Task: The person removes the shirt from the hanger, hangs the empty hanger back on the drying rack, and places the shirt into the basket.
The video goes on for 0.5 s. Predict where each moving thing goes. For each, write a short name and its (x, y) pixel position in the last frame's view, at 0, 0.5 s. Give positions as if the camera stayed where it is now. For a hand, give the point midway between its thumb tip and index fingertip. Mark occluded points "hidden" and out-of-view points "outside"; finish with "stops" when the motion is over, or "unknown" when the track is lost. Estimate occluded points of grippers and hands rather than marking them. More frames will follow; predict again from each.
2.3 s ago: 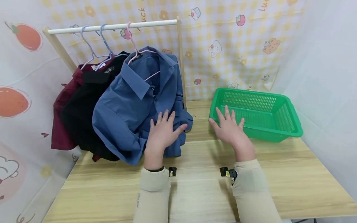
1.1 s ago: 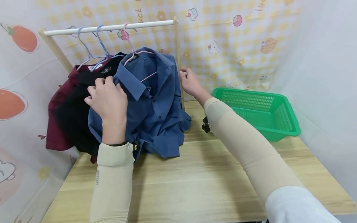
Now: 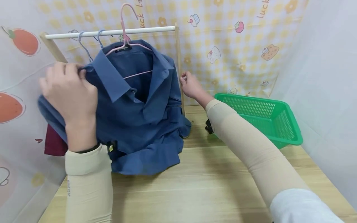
blue shirt: (131, 110) (110, 121)
pink hanger: (127, 61) (85, 57)
left hand: (75, 63) (8, 58)
right hand: (179, 74) (167, 57)

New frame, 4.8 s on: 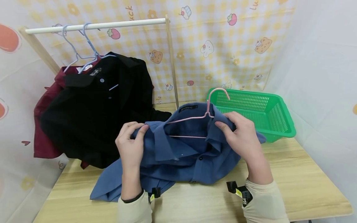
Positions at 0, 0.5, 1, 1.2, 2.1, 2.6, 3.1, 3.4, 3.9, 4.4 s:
blue shirt: (181, 155) (180, 154) (183, 155) (183, 155) (186, 157) (185, 156) (191, 154) (190, 158) stops
pink hanger: (205, 125) (210, 125) (214, 124) (211, 123) (217, 123) (220, 122) (211, 122) (207, 129) (204, 130) (204, 131)
left hand: (143, 126) (130, 127) (123, 123) (133, 125) (134, 128) (130, 130) unknown
right hand: (216, 122) (224, 119) (230, 116) (227, 116) (234, 115) (237, 111) (225, 111) (218, 118) (215, 124) (213, 126)

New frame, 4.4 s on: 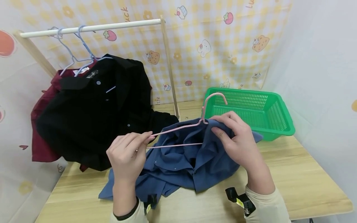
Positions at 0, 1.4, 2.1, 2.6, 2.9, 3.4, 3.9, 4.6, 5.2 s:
blue shirt: (187, 161) (184, 164) (179, 164) stops
pink hanger: (201, 131) (152, 118) (140, 114) (122, 115) (119, 112) (122, 84) (132, 61) (141, 67) (140, 68)
left hand: (148, 133) (101, 133) (87, 132) (65, 134) (63, 127) (78, 97) (88, 65) (106, 76) (109, 78)
right hand: (210, 126) (226, 147) (223, 143) (201, 98) (177, 71) (165, 57) stops

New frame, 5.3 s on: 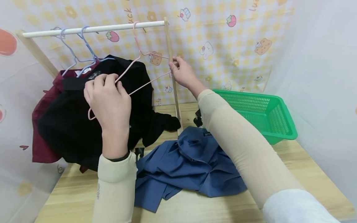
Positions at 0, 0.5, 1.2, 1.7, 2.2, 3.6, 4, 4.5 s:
blue shirt: (182, 167) (182, 167) (188, 166) (189, 166) (190, 164) (189, 157) (190, 160) (189, 162)
left hand: (115, 78) (144, 119) (136, 154) (148, 144) (164, 135) (186, 161) stops
right hand: (169, 60) (180, 129) (237, 146) (229, 141) (210, 141) (185, 168) (189, 166) (190, 167)

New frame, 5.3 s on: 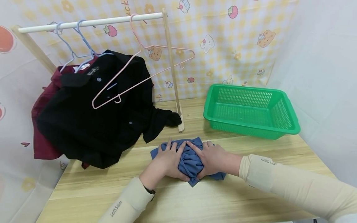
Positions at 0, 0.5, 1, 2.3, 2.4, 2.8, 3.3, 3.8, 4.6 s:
blue shirt: (190, 160) (190, 161) (190, 161) (195, 165) (195, 165) (195, 168) (193, 166) (194, 162) (233, 93)
left hand: (186, 161) (186, 159) (185, 160) (187, 166) (187, 165) (187, 167) (183, 163) (185, 158) (222, 88)
right hand: (190, 161) (190, 161) (193, 160) (197, 162) (197, 162) (196, 169) (195, 167) (198, 161) (234, 91)

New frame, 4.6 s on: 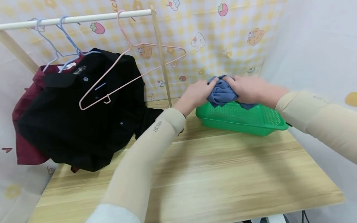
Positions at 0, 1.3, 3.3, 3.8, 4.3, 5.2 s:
blue shirt: (224, 92) (232, 107) (231, 113) (228, 115) (231, 112) (231, 112)
left hand: (213, 87) (220, 101) (212, 109) (210, 111) (191, 97) (124, 99)
right hand: (226, 89) (232, 105) unknown

